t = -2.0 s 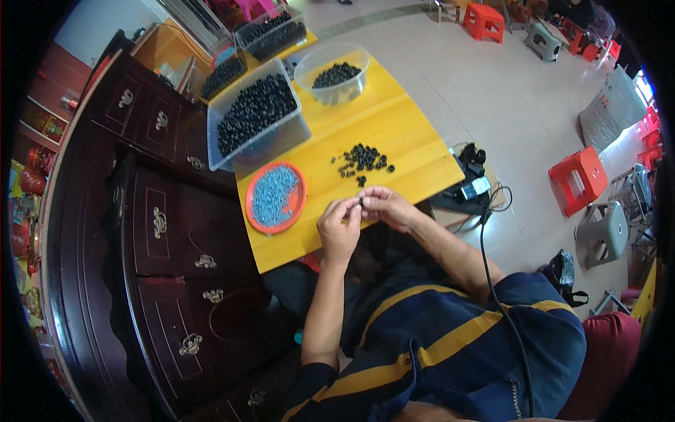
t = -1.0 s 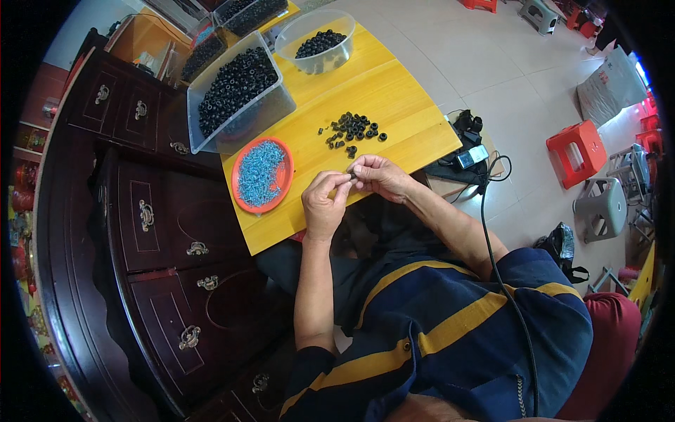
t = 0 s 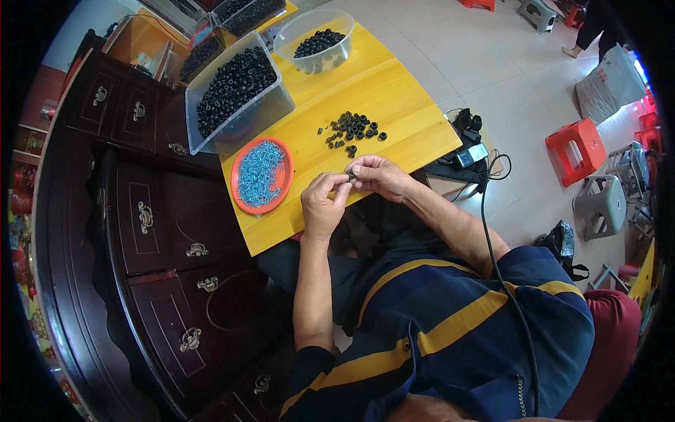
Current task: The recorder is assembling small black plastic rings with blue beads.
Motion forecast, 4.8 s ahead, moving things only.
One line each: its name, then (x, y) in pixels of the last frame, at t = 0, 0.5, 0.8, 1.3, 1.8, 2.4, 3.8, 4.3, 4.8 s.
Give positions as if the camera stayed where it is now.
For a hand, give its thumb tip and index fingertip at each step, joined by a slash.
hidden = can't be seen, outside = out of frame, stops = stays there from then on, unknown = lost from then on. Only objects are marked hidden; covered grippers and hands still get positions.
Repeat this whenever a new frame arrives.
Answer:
black plastic ring: (350, 176) (352, 182) (353, 184) (352, 185) (351, 182) (352, 178) (368, 161) (397, 105) (398, 109)
left hand: (344, 183)/(343, 177) (353, 193)/(353, 173) (356, 193)/(355, 176) (356, 190)/(354, 179) (356, 187)/(354, 175) (353, 183)/(354, 173) (359, 179)/(355, 161) (348, 154)/(347, 141) (348, 151)/(347, 146)
right hand: (354, 167)/(349, 170) (355, 174)/(353, 171) (355, 177)/(355, 174) (353, 176)/(355, 174) (353, 174)/(357, 172) (358, 170)/(357, 173) (370, 156)/(371, 153) (396, 109)/(396, 102) (360, 151)/(353, 141)

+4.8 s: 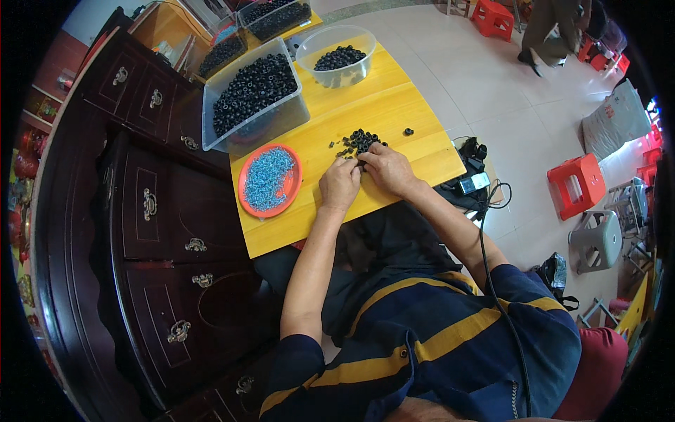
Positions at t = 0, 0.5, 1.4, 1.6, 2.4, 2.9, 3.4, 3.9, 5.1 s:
black plastic ring: (361, 164) (364, 167) (361, 180) (363, 180) (362, 177) (361, 175) (369, 172) (375, 182) (368, 175)
left hand: (356, 167)/(356, 162) (359, 166)/(358, 163) (289, 177)/(290, 172) (292, 174)/(292, 170) (280, 177)/(279, 174) (315, 177)/(315, 172) (361, 174)/(361, 170) (369, 185)/(365, 179) (356, 181)/(356, 173)
right hand: (368, 168)/(362, 158) (371, 168)/(369, 159) (363, 185)/(365, 175) (363, 186)/(364, 176) (363, 181)/(363, 171) (365, 178)/(361, 170) (371, 176)/(367, 166) (378, 183)/(369, 177) (371, 175)/(365, 171)

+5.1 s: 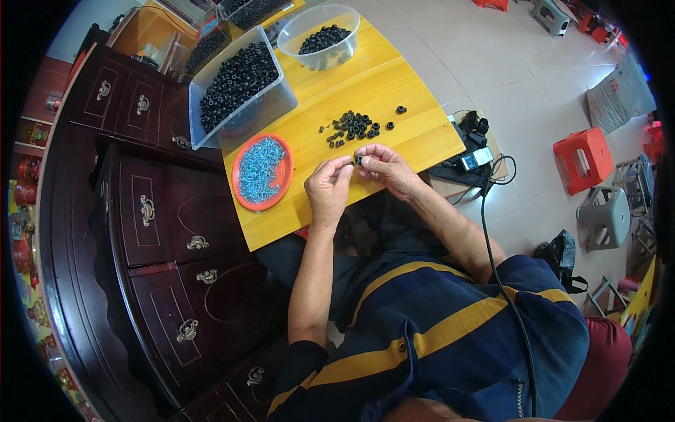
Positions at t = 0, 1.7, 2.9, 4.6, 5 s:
black plastic ring: (360, 159) (361, 168) (359, 178) (414, 124) (400, 98)
left hand: (348, 166)/(348, 158) (361, 176)/(362, 161) (362, 182)/(360, 175) (355, 194)/(353, 185) (349, 194)/(349, 186)
right hand: (364, 159)/(359, 154) (365, 162)/(363, 159) (366, 167)/(360, 167) (414, 129)/(417, 124) (402, 104)/(408, 96)

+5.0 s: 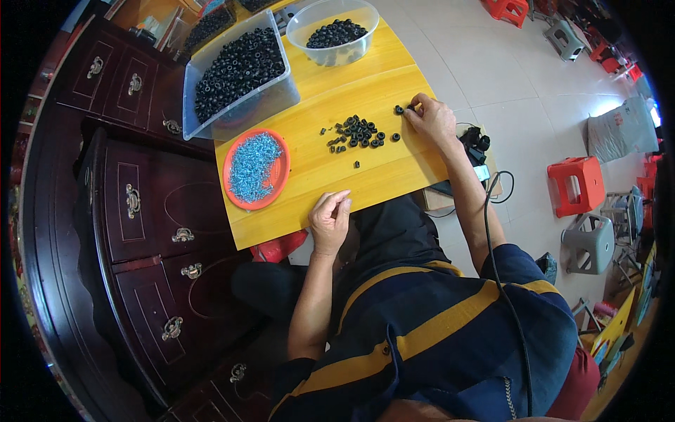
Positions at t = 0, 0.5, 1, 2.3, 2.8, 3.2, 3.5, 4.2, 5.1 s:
black plastic ring: (395, 137) (395, 137) (397, 134) (381, 164) (384, 162) (385, 169) (392, 167) (386, 160) (348, 188)
small black plastic insert: (356, 165) (356, 165) (356, 165) hidden hidden hidden hidden (355, 168) (344, 191)
left hand: (347, 200)/(347, 193) (277, 189)/(274, 183) (277, 174)/(276, 169) (362, 171)/(363, 165) (374, 166)/(375, 161) (383, 173)/(377, 166) (368, 180)/(362, 167) (353, 171)/(351, 167) (342, 196)/(341, 189)
right hand: (411, 113)/(418, 105) (410, 139)/(410, 126) (396, 139)/(398, 126) (382, 170)/(379, 160) (384, 168)/(380, 160) (387, 173)/(379, 165) (395, 172)/(384, 167) (392, 160)/(380, 154) (356, 184)/(351, 183)

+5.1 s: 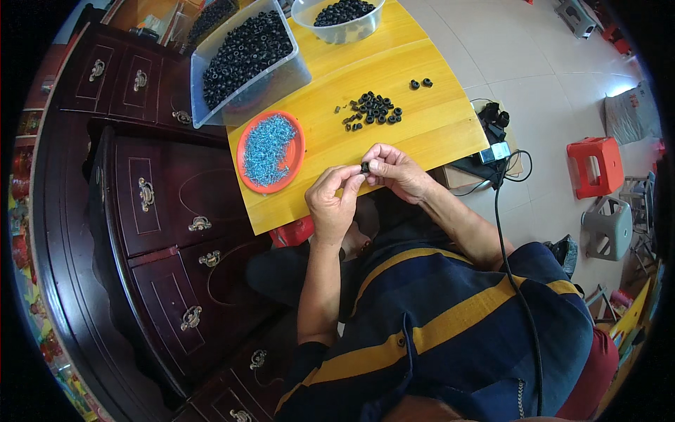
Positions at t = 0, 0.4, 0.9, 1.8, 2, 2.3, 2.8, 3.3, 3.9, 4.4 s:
black plastic ring: (365, 167) (368, 175) (378, 183) (375, 182) (378, 185) (379, 180) (378, 180) (376, 182) (378, 178) (383, 172)
left hand: (359, 175)/(357, 168) (368, 182)/(365, 170) (381, 195)/(382, 173) (382, 188)/(375, 175) (385, 190)/(378, 177) (384, 186)/(378, 175) (383, 189)/(377, 172) (381, 187)/(379, 171) (385, 182)/(382, 167) (389, 175)/(386, 160)
right hand: (373, 163)/(368, 162) (374, 169)/(369, 167) (382, 177)/(376, 165) (381, 177)/(382, 172) (384, 180)/(384, 174) (387, 179)/(383, 171) (386, 174)/(377, 167) (387, 165)/(379, 163) (390, 151)/(385, 156) (397, 151)/(393, 159)

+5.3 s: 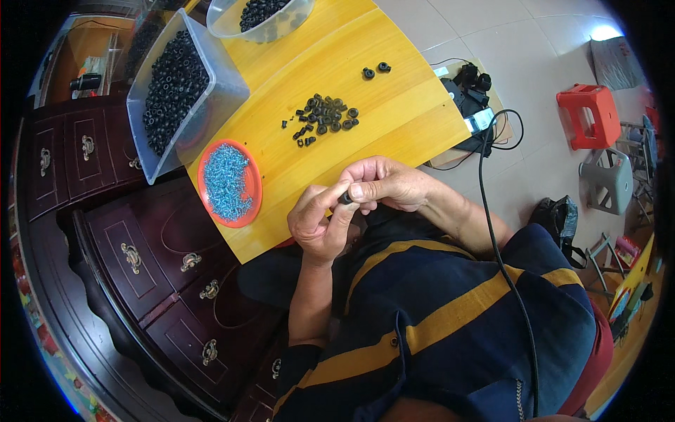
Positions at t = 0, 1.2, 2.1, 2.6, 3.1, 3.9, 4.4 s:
black plastic ring: (346, 196) (390, 78) stops
left hand: (355, 197)/(346, 183) (267, 209)/(261, 201) (252, 188)/(250, 189) (250, 184)/(248, 186) (247, 184)/(245, 185) (268, 188)/(267, 180) (310, 219)/(298, 209)
right hand: (354, 189)/(343, 198) (392, 75)/(395, 65) (358, 111)/(351, 101) (351, 117)/(349, 105) (364, 123)/(361, 110) (333, 177)/(333, 188) (308, 207)/(317, 219)

